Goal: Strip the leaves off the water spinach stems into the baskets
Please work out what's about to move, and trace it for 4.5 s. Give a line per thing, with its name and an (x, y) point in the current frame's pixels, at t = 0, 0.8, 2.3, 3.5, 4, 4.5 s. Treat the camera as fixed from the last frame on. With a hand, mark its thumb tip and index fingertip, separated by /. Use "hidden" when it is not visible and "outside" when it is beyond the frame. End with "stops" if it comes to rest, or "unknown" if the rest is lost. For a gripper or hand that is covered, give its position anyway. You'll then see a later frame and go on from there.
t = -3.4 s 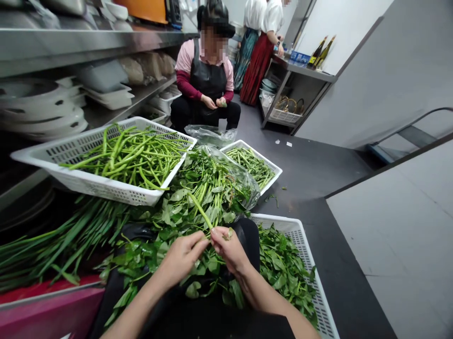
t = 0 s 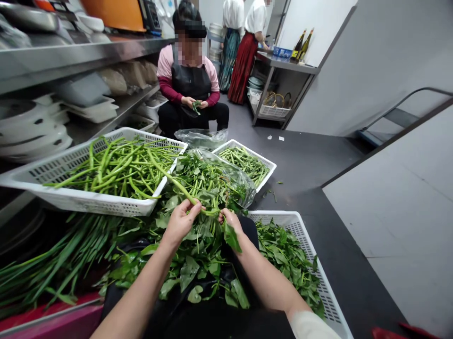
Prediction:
water spinach stem: (180, 188) (183, 194) (192, 228) hidden hidden hidden
left hand: (203, 202)/(202, 205) (195, 200)/(194, 205) (180, 258)/(174, 276) (206, 208)/(207, 208) (193, 184)/(196, 184) (192, 197)/(195, 192)

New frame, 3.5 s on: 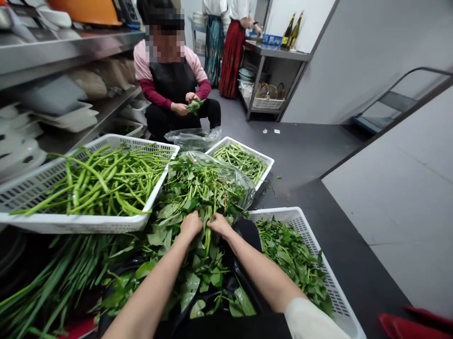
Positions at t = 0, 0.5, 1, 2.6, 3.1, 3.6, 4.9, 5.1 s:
water spinach stem: hidden (183, 226) (185, 230) (183, 229) (179, 222) (197, 229) (186, 249) (106, 228)
left hand: (202, 218)/(203, 217) (183, 198)/(186, 198) (182, 215)/(184, 209) (190, 223)/(186, 230) (203, 232)/(199, 241) (210, 241)/(207, 252) (157, 296)/(150, 321) (95, 254)/(107, 258)

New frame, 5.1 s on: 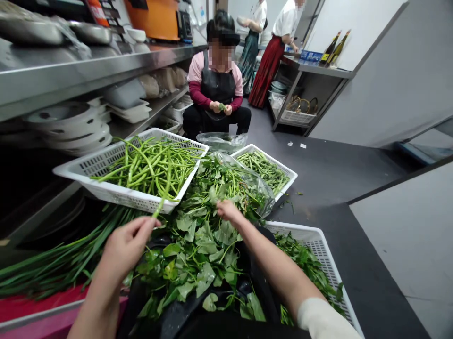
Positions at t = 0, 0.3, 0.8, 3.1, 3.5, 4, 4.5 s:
thick water spinach stem: hidden hidden (224, 212) (217, 194) (214, 189) (203, 189) (222, 209)
left hand: (154, 220)/(157, 227) (162, 172)/(152, 162) (209, 191)/(209, 193) (212, 171)/(208, 177) (209, 172)/(209, 179) (212, 180)/(207, 188) (231, 216)/(228, 209)
right hand: (215, 202)/(223, 207) (220, 237)/(213, 233) (224, 212)/(229, 211) (250, 224)/(252, 232) (272, 219)/(273, 225) (264, 205)/(270, 217) (263, 243)/(245, 251)

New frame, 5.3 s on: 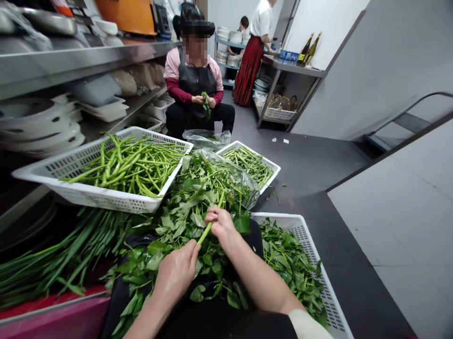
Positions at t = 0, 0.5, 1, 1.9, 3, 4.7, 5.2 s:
thick water spinach stem: (210, 224) (182, 235) (111, 149) (123, 158) stops
water spinach stem: hidden hidden hidden hidden (196, 212) (201, 216) (208, 219)
right hand: (206, 209)/(213, 208) (210, 176)/(207, 178) (185, 222)/(189, 211) (218, 199)/(219, 203) (227, 211)/(224, 215) (263, 226)/(265, 227) (213, 227)/(217, 234)

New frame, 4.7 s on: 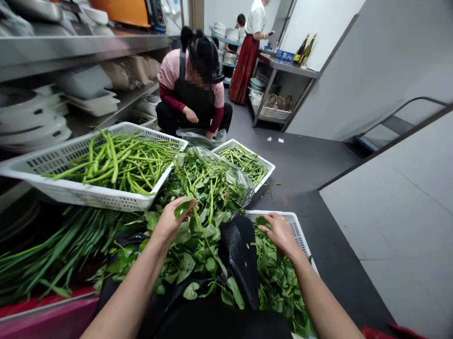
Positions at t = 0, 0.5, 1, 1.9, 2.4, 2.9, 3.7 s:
water spinach stem: (194, 213) (201, 216) (191, 222) (189, 224) (149, 209) hidden hidden
right hand: (256, 223)/(258, 224) (206, 224)/(210, 231) (194, 227)/(198, 220) (183, 218)/(187, 227) (207, 178)/(208, 186) (203, 198)/(202, 197) (250, 210)/(251, 209)

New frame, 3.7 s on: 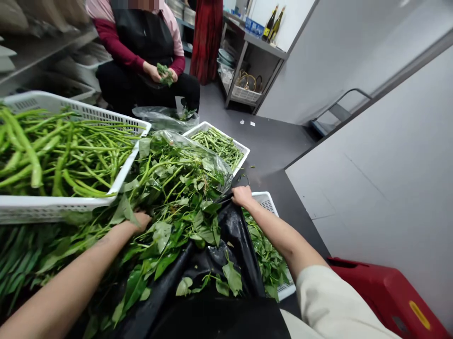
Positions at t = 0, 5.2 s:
right hand: (234, 196)/(234, 195) (258, 239)/(254, 232)

